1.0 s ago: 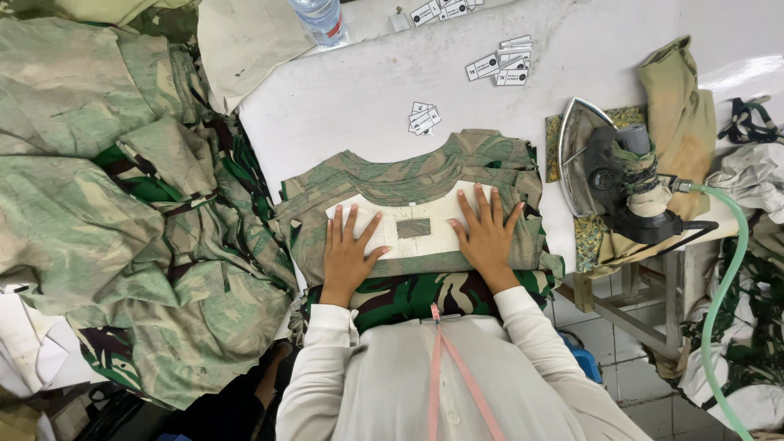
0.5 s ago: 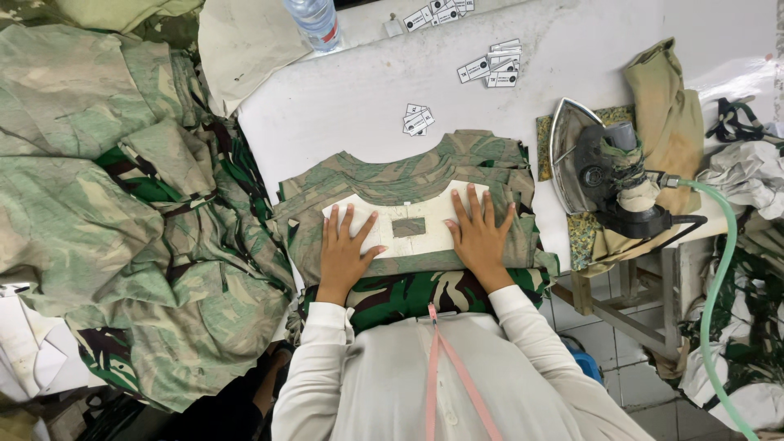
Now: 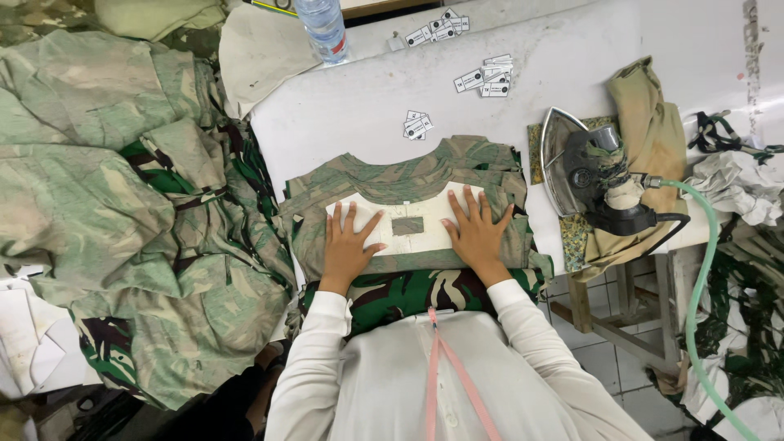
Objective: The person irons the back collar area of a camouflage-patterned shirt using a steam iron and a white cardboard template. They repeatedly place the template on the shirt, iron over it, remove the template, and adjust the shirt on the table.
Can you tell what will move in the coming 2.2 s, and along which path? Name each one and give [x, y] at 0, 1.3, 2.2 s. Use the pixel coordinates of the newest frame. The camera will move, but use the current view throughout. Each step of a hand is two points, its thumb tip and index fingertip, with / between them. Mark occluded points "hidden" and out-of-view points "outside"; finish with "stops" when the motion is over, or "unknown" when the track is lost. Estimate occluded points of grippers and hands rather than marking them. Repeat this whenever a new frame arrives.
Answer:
small white printed size label: [418, 126] [414, 127] [407, 229]
left hand: [387, 246]/[381, 212] [387, 248]/[388, 216] [386, 250]/[396, 228]
right hand: [444, 220]/[449, 195] [420, 130]/[421, 126] [430, 213]/[442, 195]

